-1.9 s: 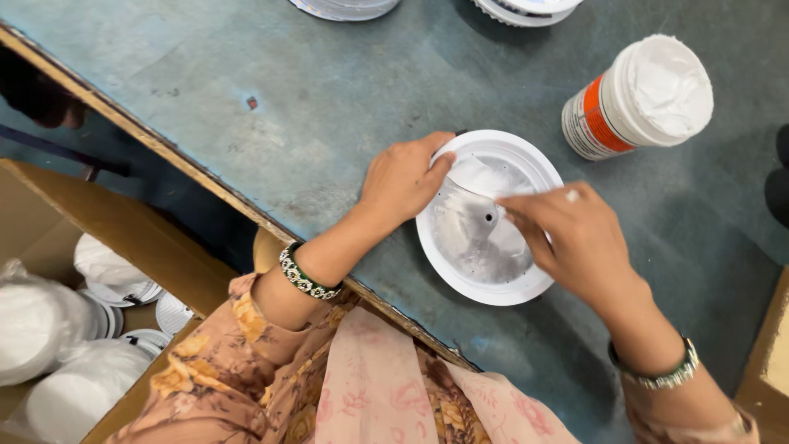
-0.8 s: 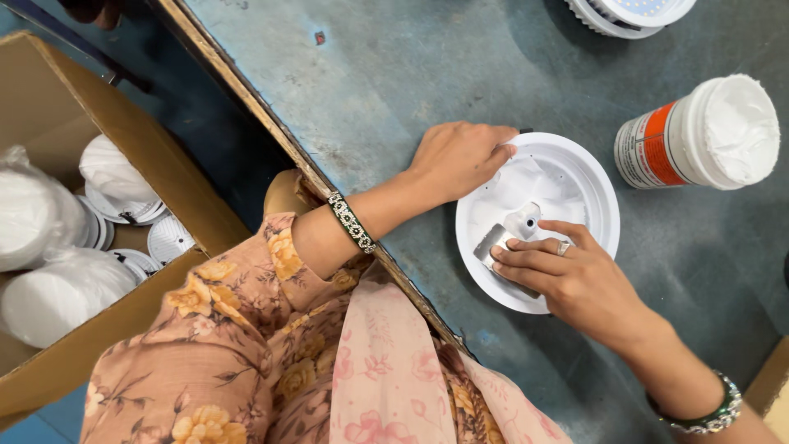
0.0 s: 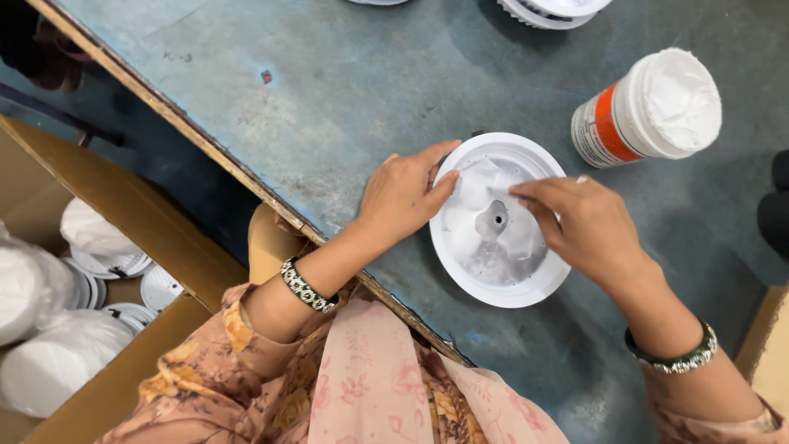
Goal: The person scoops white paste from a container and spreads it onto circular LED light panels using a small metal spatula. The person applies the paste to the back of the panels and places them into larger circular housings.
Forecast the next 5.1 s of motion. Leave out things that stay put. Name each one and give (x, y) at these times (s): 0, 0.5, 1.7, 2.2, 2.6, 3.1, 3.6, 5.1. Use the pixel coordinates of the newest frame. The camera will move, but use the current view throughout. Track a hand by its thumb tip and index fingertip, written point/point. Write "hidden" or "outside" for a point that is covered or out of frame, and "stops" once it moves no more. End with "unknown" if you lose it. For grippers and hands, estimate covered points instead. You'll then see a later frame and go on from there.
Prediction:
small metal spatula: (508, 194) (498, 181) (485, 250) (458, 217) (501, 269) (747, 102) (669, 99) (616, 163)
white circular light housing: (502, 220) (499, 222) (502, 221) (500, 221) (501, 219) (471, 226) (471, 226) (492, 205)
left hand: (456, 174)/(457, 140) (457, 176)/(456, 144) (455, 174)/(457, 143) (454, 171)/(457, 141) (451, 171)/(455, 140) (384, 243)/(378, 227) (451, 145)/(446, 118) (458, 146)/(456, 133)
right hand: (527, 204)/(514, 191) (522, 202)/(503, 182) (520, 267)/(487, 249) (490, 230)/(459, 215) (541, 279)/(513, 271) (759, 109)/(756, 89) (695, 113)/(674, 95) (638, 174)/(635, 153)

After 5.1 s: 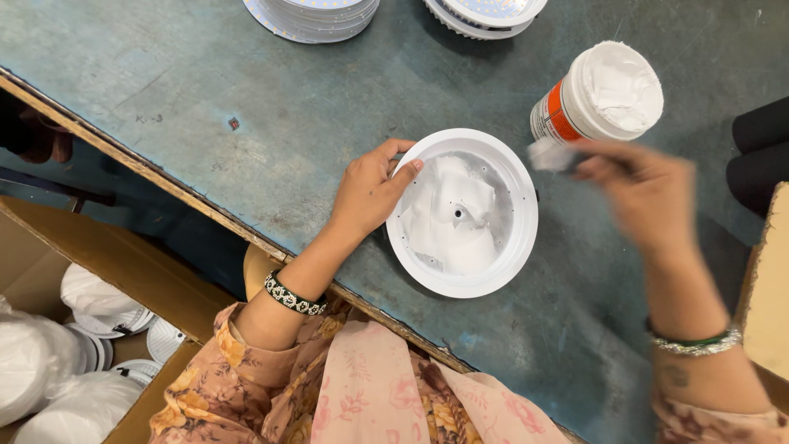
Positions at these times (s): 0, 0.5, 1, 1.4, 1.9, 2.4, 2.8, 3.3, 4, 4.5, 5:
small metal spatula: (570, 158) (500, 200) (491, 204) (485, 236) (471, 239) (456, 257) (509, 206) (522, 222) (532, 219) (477, 221) (454, 244)
round LED panel with metal back: hidden hidden hidden hidden hidden hidden hidden outside (337, 75) (435, 175) (418, 205)
left hand: (420, 163)/(418, 150) (416, 162)/(416, 148) (418, 164)/(417, 149) (421, 163)/(422, 149) (416, 165)/(415, 150) (418, 164)/(417, 149) (414, 161)/(415, 149) (399, 28)/outside (293, 107)/(314, 85) (373, 198)/(422, 168) (326, 189)/(396, 168)
right hand: (591, 166)/(584, 146) (527, 215)/(500, 200) (518, 220)/(493, 205) (519, 250)/(488, 237) (496, 260)/(472, 238) (482, 277)/(455, 256) (511, 209)/(501, 191) (527, 222)/(517, 207) (543, 217)/(527, 202) (484, 232)/(479, 206) (480, 268)/(456, 249)

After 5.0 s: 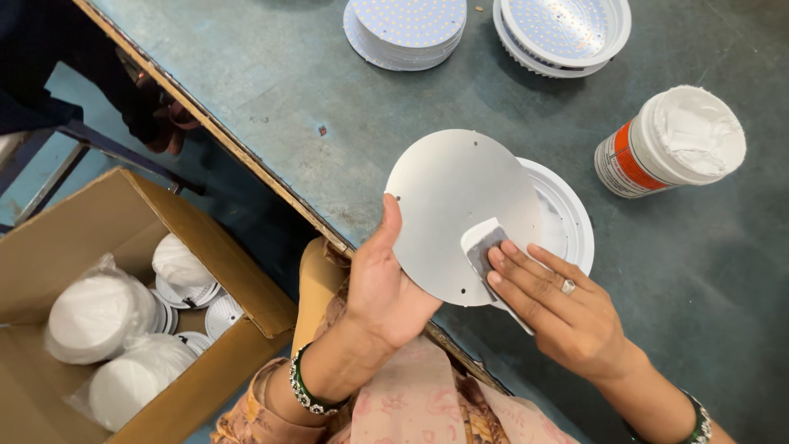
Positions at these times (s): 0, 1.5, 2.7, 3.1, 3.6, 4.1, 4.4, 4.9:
small metal spatula: (496, 261) (508, 253) (510, 289) (504, 235) (519, 255) (524, 220) (522, 257) (527, 274)
round LED panel with metal back: (464, 217) (474, 218) (455, 193) (479, 204) (464, 197) (478, 207) (472, 200) (468, 191)
left hand: (385, 196)/(449, 185) (411, 208)/(469, 193) (390, 170)/(451, 158) (425, 186)/(477, 174) (404, 169)/(462, 159) (417, 176)/(474, 168) (410, 170)/(468, 161) (405, 163)/(461, 152)
right hand: (520, 287)/(497, 266) (536, 273)/(519, 260) (527, 300)/(513, 284) (540, 253)/(514, 236) (556, 267)/(529, 256) (552, 230)/(531, 220) (552, 275)/(530, 258) (557, 299)/(537, 276)

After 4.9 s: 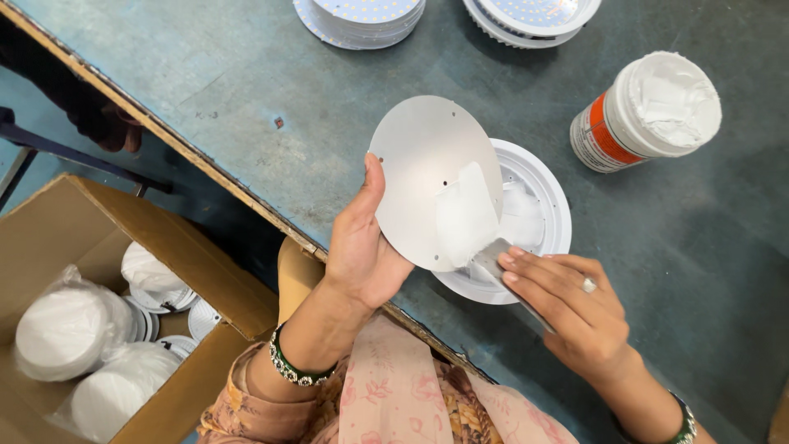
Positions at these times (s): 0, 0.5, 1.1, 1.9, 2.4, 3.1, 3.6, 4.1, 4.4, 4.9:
small metal spatula: (503, 266) (662, 183) (673, 128) (685, 125) (743, 143) (526, 184) (513, 181) (440, 190) (436, 215) (424, 237)
round LED panel with metal back: (436, 183) (424, 180) (446, 223) (441, 219) (472, 225) (466, 224) (454, 225) (439, 228) (431, 233) (423, 224)
left hand: (367, 156)/(428, 140) (360, 162)/(418, 142) (382, 197)/(434, 190) (379, 193)/(429, 185) (408, 194)/(461, 192) (421, 222)/(450, 172) (437, 243)/(449, 170) (402, 223)/(433, 162) (361, 213)/(426, 154) (355, 191)/(417, 140)
right hand: (534, 291)/(513, 269) (692, 219)/(681, 195) (694, 130)/(671, 123) (693, 132)/(680, 113) (768, 139)/(759, 135) (531, 194)/(526, 163) (508, 182)/(506, 158) (460, 220)/(445, 186) (452, 237)/(432, 209) (439, 259)/(421, 229)

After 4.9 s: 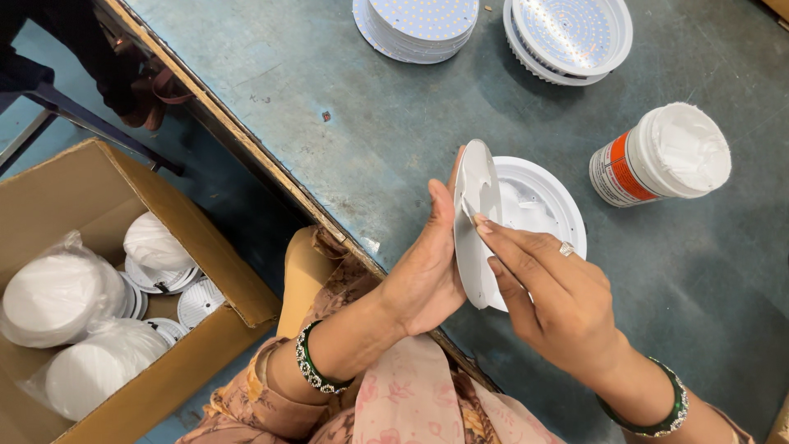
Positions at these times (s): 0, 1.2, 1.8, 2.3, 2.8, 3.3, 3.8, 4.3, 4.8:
small metal spatula: (485, 234) (491, 283) (507, 254) (493, 236) (487, 229) (485, 267) (519, 288) (533, 269) (528, 177)
round LED panel with metal back: (478, 224) (478, 223) (488, 223) (485, 222) (486, 224) (487, 226) (496, 232) (486, 212) (494, 215)
left hand: (427, 183)/(477, 149) (432, 175)/(492, 168) (435, 176)/(511, 180) (424, 170)/(507, 176) (428, 172)/(508, 184) (420, 167)/(507, 179) (430, 169)/(512, 180) (430, 182)/(489, 162) (446, 198)/(482, 149)
right hand: (493, 258)/(487, 226) (519, 302)/(498, 284) (544, 268)/(519, 252) (517, 251)/(499, 229) (500, 243)/(484, 216) (536, 276)/(496, 266) (550, 309)/(528, 292) (570, 290)/(549, 268) (545, 194)/(534, 168)

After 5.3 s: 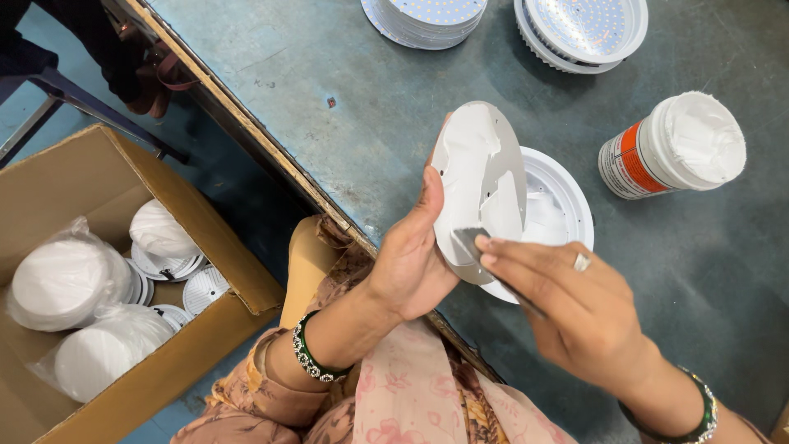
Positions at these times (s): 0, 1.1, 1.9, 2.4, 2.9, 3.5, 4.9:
small metal spatula: (483, 253) (547, 178) (579, 223) (538, 179) (542, 196) (529, 183) (561, 194)
round LED panel with metal back: (478, 194) (505, 217) (484, 204) (494, 211) (490, 215) (489, 213) (511, 219)
left hand: (426, 166)/(476, 129) (445, 187)/(507, 172) (412, 159)/(490, 160) (430, 169)/(498, 167) (429, 176)/(496, 173) (422, 178)/(489, 171) (445, 180)/(506, 177)
right hand: (506, 277)/(493, 253) (561, 197)/(557, 182) (595, 238)/(584, 232) (550, 196)/(544, 179) (562, 220)/(560, 197) (557, 199)/(542, 185) (580, 207)/(575, 198)

